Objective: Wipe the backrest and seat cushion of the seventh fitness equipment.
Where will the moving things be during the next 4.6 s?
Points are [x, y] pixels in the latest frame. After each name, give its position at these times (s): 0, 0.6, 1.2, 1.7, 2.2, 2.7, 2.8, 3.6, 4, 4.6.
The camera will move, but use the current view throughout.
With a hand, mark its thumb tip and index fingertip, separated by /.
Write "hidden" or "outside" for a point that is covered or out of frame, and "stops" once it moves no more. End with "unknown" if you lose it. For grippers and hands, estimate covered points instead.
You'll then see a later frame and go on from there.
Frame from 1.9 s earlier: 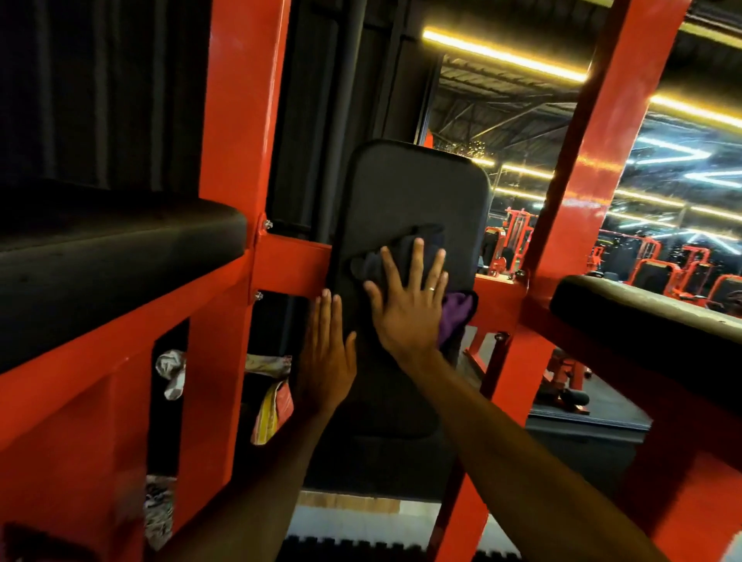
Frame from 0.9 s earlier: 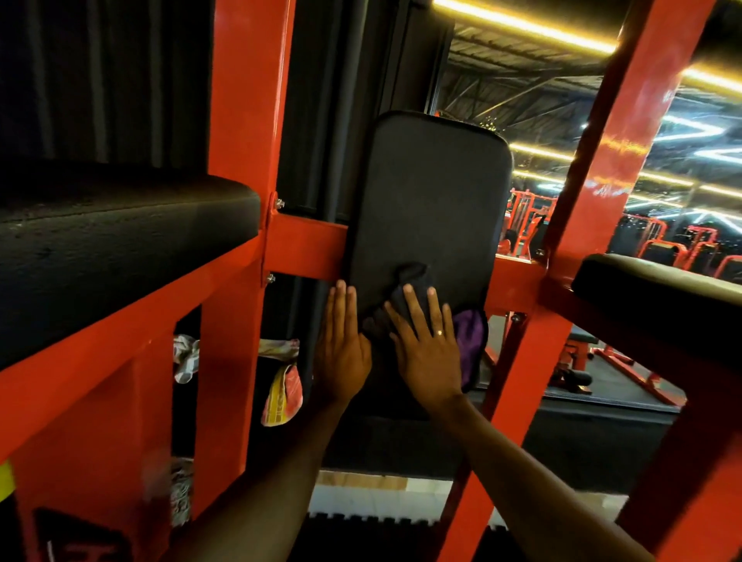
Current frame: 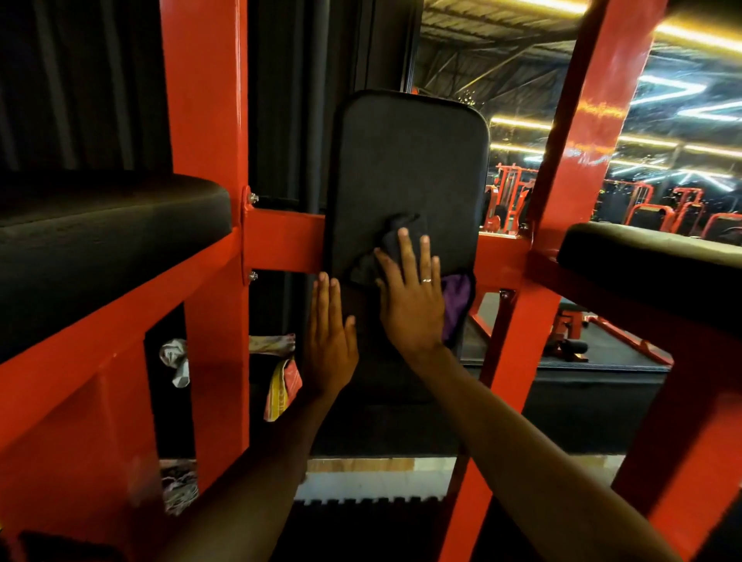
dark grey and purple cleaning cloth: [414, 278] [438, 309] [448, 341] [448, 384] [441, 369] [412, 339] [417, 368] [401, 339] [383, 367] [368, 370]
left hand: [347, 315]/[328, 283] [347, 317]/[329, 284] [368, 340]/[367, 298] [368, 339]/[367, 299] [368, 335]/[366, 298] [351, 358]/[339, 328] [347, 364]/[336, 333] [347, 367]/[332, 337] [323, 393]/[312, 359] [311, 393]/[304, 359]
right hand: [383, 280]/[384, 252] [405, 305]/[415, 275] [413, 326]/[431, 294] [429, 365]/[464, 343] [406, 382]/[403, 338] [386, 357]/[388, 333] [395, 388]/[391, 356] [383, 340]/[391, 306] [362, 384]/[358, 349] [351, 400]/[333, 354]

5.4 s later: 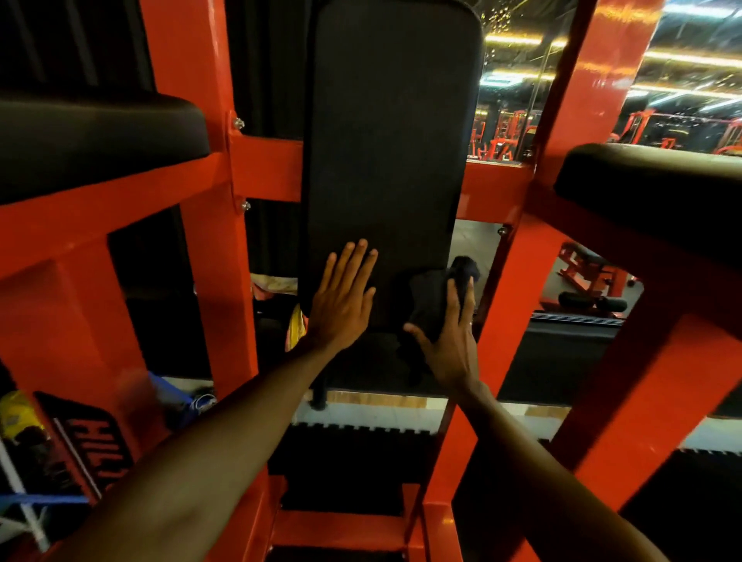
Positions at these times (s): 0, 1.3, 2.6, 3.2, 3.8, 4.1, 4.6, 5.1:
dark grey and purple cleaning cloth: [436, 308] [434, 324] outside outside outside [75, 171] [104, 148] [33, 112]
left hand: [369, 288]/[368, 251] [365, 292]/[355, 268] unknown
right hand: [409, 323]/[453, 278] [418, 325]/[446, 294] outside outside outside outside/[1, 56] outside outside

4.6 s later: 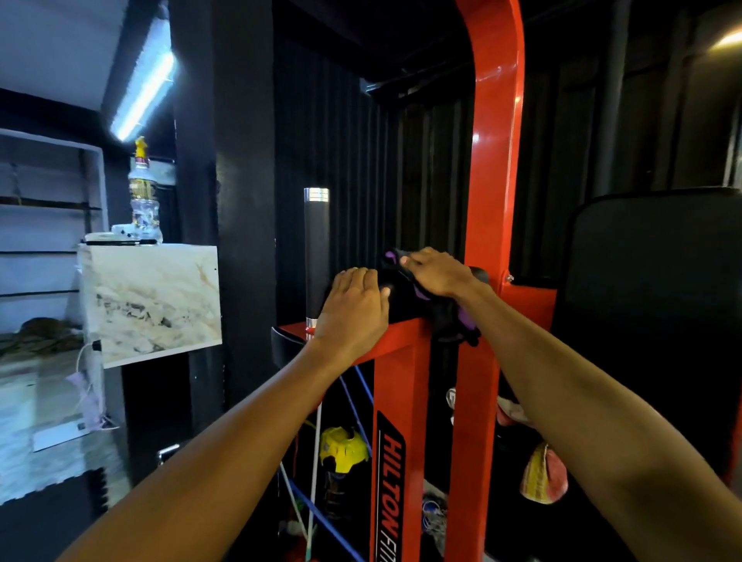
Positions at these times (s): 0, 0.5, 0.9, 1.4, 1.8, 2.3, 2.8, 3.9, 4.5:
dark grey and purple cleaning cloth: [438, 298] [418, 284] [432, 292] [440, 296] [455, 301] [463, 295] [458, 287] [469, 293] [469, 295]
left hand: [382, 289]/[365, 280] [383, 288]/[367, 286] [382, 288]/[369, 273] [384, 279]/[372, 287] [397, 272]/[380, 279] [402, 272]/[382, 279] [402, 272]/[382, 280] [417, 267]/[390, 279] [440, 268]/[412, 274]
right hand: [402, 259]/[405, 260] [366, 253]/[382, 263] [396, 259]/[401, 264] [415, 265]/[417, 282] [415, 277]/[418, 271] [430, 267]/[429, 268] [412, 253]/[412, 265] [430, 260]/[425, 259] [442, 256]/[443, 272]

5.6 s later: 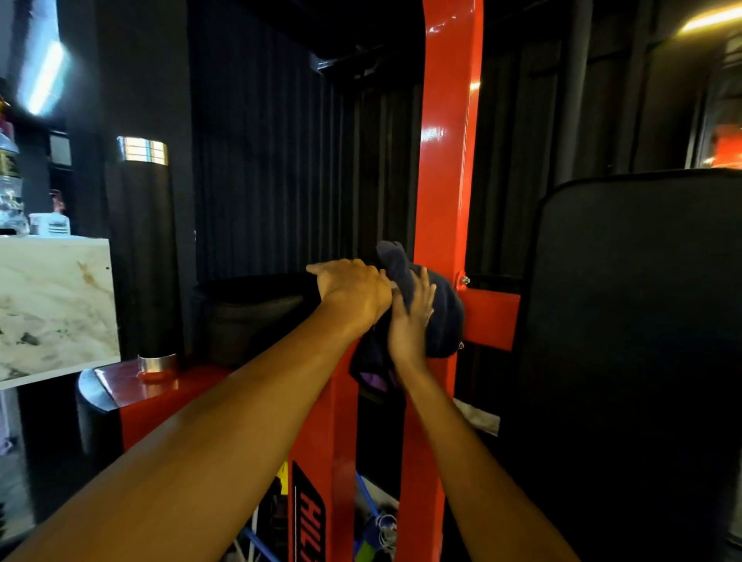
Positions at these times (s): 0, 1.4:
dark grey and purple cleaning cloth: [412, 319] [689, 396]
left hand: [377, 273]/[359, 272] [569, 323]/[555, 304]
right hand: [390, 284]/[410, 270] [609, 302]/[687, 268]

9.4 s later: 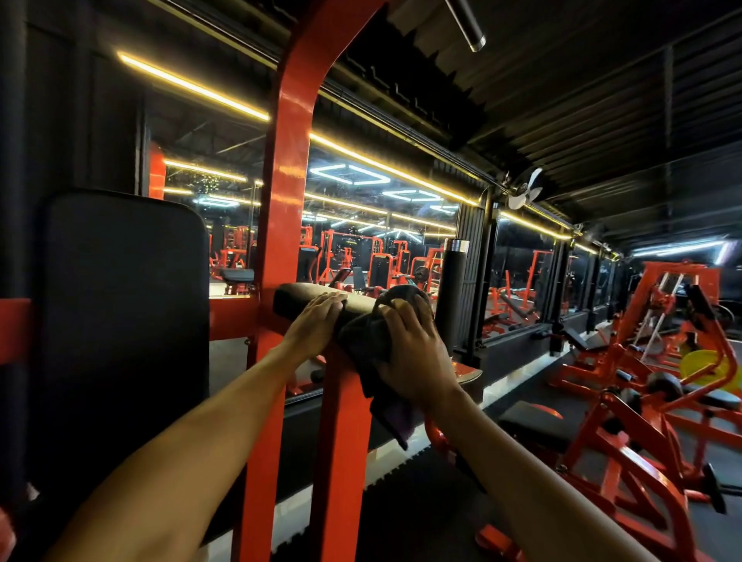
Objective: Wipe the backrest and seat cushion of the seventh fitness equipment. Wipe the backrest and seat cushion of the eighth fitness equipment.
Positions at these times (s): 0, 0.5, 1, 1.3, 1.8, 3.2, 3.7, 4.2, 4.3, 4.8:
dark grey and purple cleaning cloth: hidden hidden [379, 356] [408, 387] [487, 505] hidden hidden hidden hidden hidden

